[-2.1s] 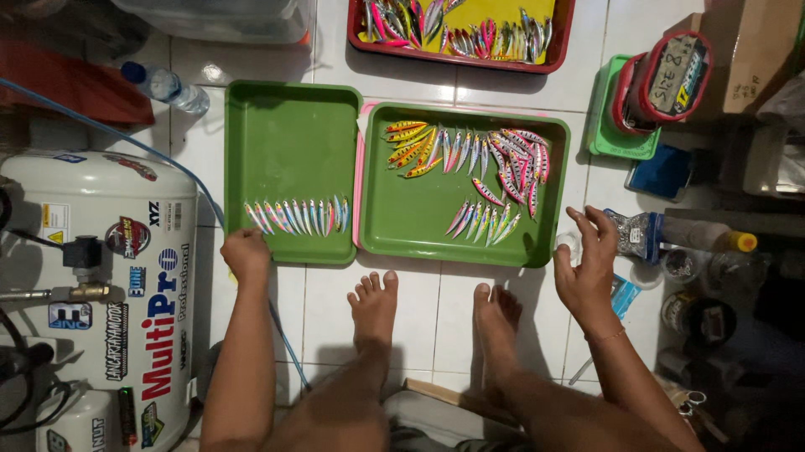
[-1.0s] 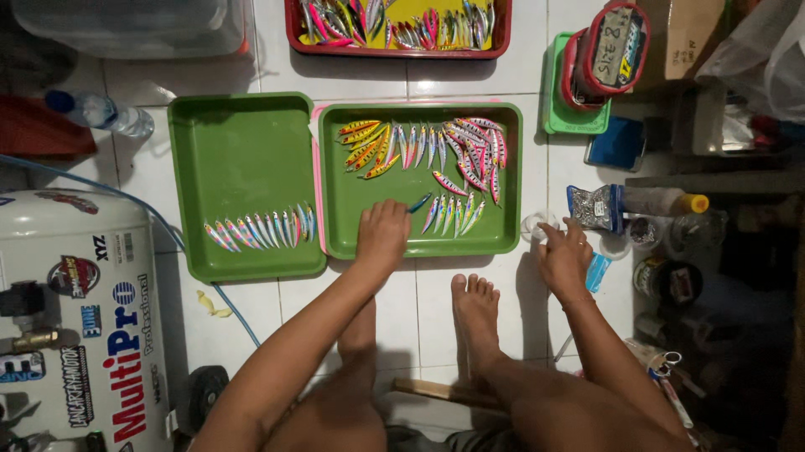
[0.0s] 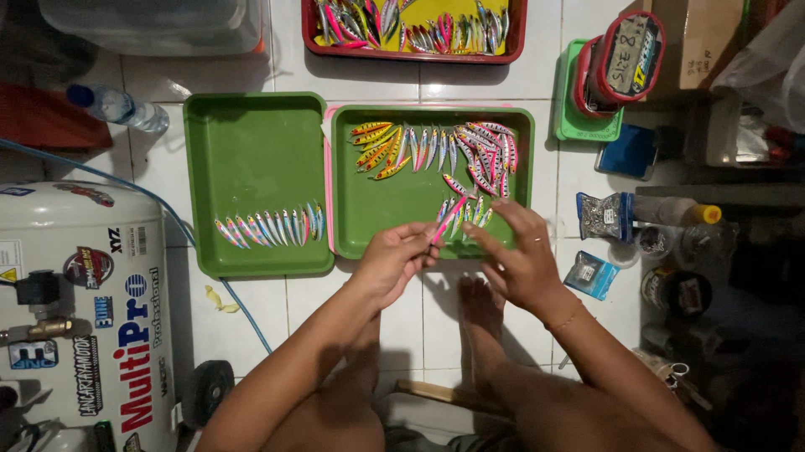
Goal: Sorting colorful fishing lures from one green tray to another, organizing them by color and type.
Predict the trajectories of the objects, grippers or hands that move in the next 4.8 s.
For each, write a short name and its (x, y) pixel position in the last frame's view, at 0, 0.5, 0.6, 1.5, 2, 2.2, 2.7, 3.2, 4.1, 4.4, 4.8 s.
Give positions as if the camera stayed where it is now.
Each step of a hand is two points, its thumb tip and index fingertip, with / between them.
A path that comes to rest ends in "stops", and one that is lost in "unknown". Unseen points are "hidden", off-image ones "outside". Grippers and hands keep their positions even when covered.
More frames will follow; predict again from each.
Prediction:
pink and blue fishing lure: (448, 220) (451, 224) (450, 225) (296, 176) (312, 181) (319, 179) stops
pink and blue fishing lure: (443, 212) (443, 212) (443, 212) (443, 212) (443, 212) (443, 212) (443, 212) (426, 202) (457, 233) stops
left hand: (432, 234)/(436, 228) (435, 239)/(441, 234) (435, 239)/(441, 235) (301, 203)/(295, 198) (312, 195)/(311, 195) (307, 191)/(305, 191) (439, 237)/(421, 225) (417, 220)/(411, 217) (446, 246)/(449, 251) stops
right hand: (482, 251)/(464, 227) (470, 252)/(455, 228) (470, 255)/(453, 233) (544, 227)/(551, 192) (539, 231)/(542, 197) (540, 232)/(544, 198) (549, 249)/(553, 226) (551, 254)/(549, 231) (477, 254)/(460, 233) (475, 258)/(462, 234) (474, 263)/(464, 240)

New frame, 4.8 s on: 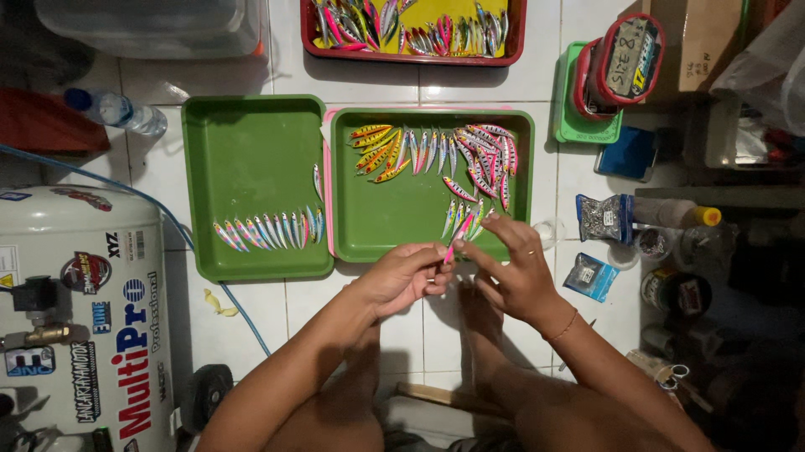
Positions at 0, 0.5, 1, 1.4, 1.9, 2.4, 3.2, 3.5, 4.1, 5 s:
pink and blue fishing lure: (458, 237) (302, 178) (306, 177) stops
green and silver fishing lure: (449, 218) (449, 218) (449, 218) (449, 218) (449, 218) (434, 205) (426, 207) (452, 234) (455, 241) (354, 194)
left hand: (447, 251)/(450, 256) (305, 201)/(306, 200) (308, 196)/(307, 201) (303, 188)/(302, 189) (455, 245)/(441, 226) (425, 226)/(419, 220) (413, 226)/(416, 229) (438, 243)/(440, 243) (443, 248)/(446, 251) (347, 214)/(346, 207)
right hand: (475, 267)/(464, 244) (543, 235)/(545, 205) (537, 239)/(537, 207) (548, 239)/(550, 210) (554, 256)/(555, 232) (554, 254)/(556, 236) (561, 250)/(557, 229) (506, 248)/(494, 225) (484, 250)/(468, 231) (474, 221)/(481, 187)

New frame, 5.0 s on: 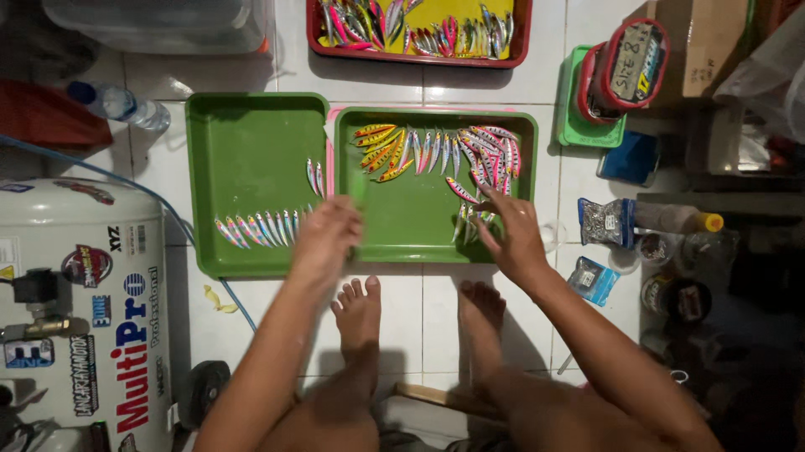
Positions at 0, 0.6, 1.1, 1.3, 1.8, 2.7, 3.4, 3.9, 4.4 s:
green and silver fishing lure: (358, 192) (287, 172) (297, 175) stops
green and silver fishing lure: (459, 222) (459, 222) (459, 222) (459, 222) (459, 222) (428, 212) (452, 226) stops
left hand: (350, 212)/(349, 205) (294, 192)/(292, 195) (301, 191)/(297, 197) (289, 185)/(288, 190) (462, 246)/(448, 230) (420, 232)/(415, 225) (444, 244)/(437, 234) (446, 250)/(439, 238) (441, 250)/(435, 239)
right hand: (477, 222)/(485, 187) (441, 197)/(435, 174) (450, 204)/(448, 173) (449, 204)/(444, 177) (491, 229)/(507, 201) (556, 253)/(550, 236) (495, 251)/(478, 225) (474, 253)/(459, 228) (471, 259)/(461, 236)

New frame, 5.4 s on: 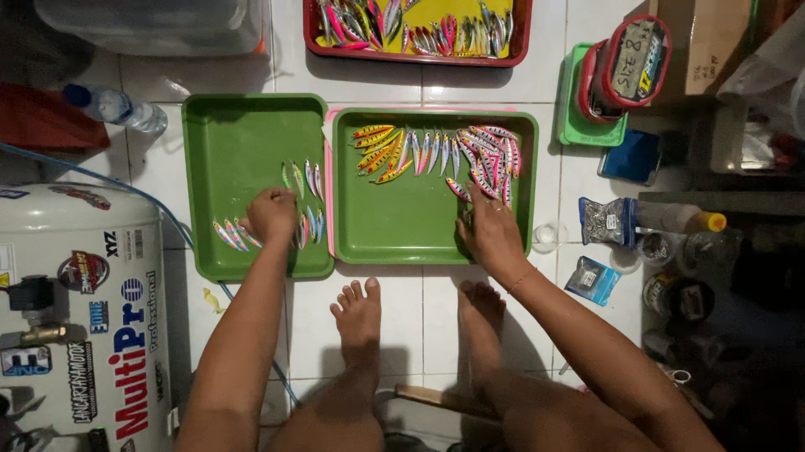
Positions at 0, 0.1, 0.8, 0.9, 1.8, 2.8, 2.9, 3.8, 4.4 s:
green and silver fishing lure: hidden hidden (469, 233) (467, 234) (441, 217) (440, 219) (442, 218) (442, 221) (453, 227)
left hand: (290, 192)/(288, 192) (294, 192)/(291, 191) (305, 184)/(302, 183) (371, 202)/(370, 201) (432, 241)/(429, 229) (432, 241)/(430, 230) (432, 242)/(430, 230) (432, 243)/(431, 231) (444, 248)/(441, 236)
right hand: (462, 221)/(470, 184) (462, 225)/(469, 184) (475, 218)/(493, 177) (477, 220)/(494, 177) (564, 251)/(561, 233) (557, 250)/(553, 235) (555, 251)/(550, 236) (558, 245)/(554, 233) (477, 261)/(463, 235)

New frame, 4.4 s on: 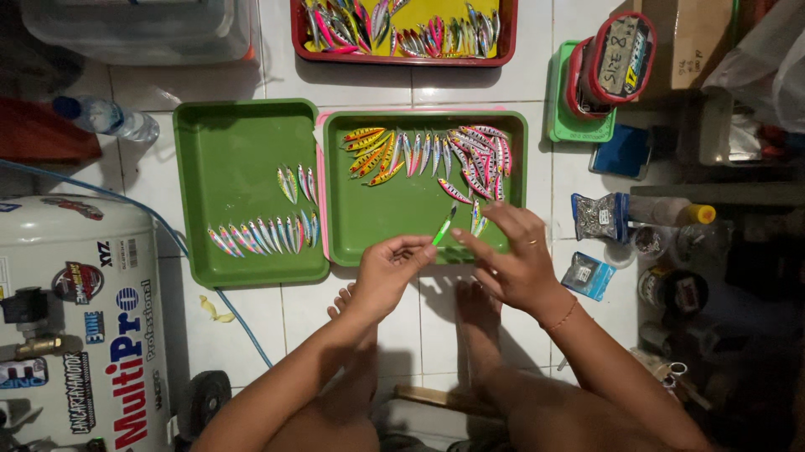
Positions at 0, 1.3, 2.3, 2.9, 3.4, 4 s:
green and silver fishing lure: (444, 229) (299, 178) (271, 183) stops
green and silver fishing lure: (475, 217) (475, 217) (460, 226) (455, 245) (419, 218) (420, 217)
left hand: (436, 250)/(433, 238) (308, 202)/(306, 195) (274, 199)/(270, 199) (448, 252)/(456, 248) (418, 245)/(411, 230) (415, 241)/(410, 228)
right hand: (468, 261)/(453, 236) (486, 229)/(496, 193) (465, 232)/(475, 191) (456, 245)/(471, 192) (566, 237)/(561, 223) (549, 252)/(545, 234)

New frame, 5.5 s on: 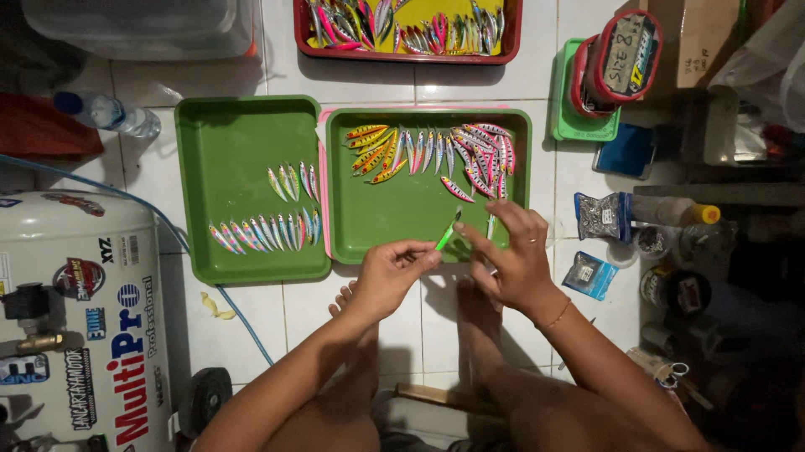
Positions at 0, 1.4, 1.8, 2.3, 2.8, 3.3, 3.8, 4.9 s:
green and silver fishing lure: (448, 234) (262, 182) stops
green and silver fishing lure: (491, 226) (487, 216) (480, 229) (472, 241) (429, 217) (434, 220) (436, 221) (444, 232)
left hand: (437, 256)/(435, 244) (270, 197)/(265, 199) (280, 196)/(275, 194) (457, 258)/(460, 248) (413, 233)/(418, 229) (420, 237)/(422, 232) (420, 238)/(424, 233) (429, 246)/(433, 243)
right hand: (468, 259)/(456, 234) (484, 222)/(518, 182) (485, 225)/(509, 186) (484, 240)/(495, 191) (557, 251)/(555, 233) (550, 250)/(546, 233) (561, 244)/(555, 227) (461, 260)/(449, 235)

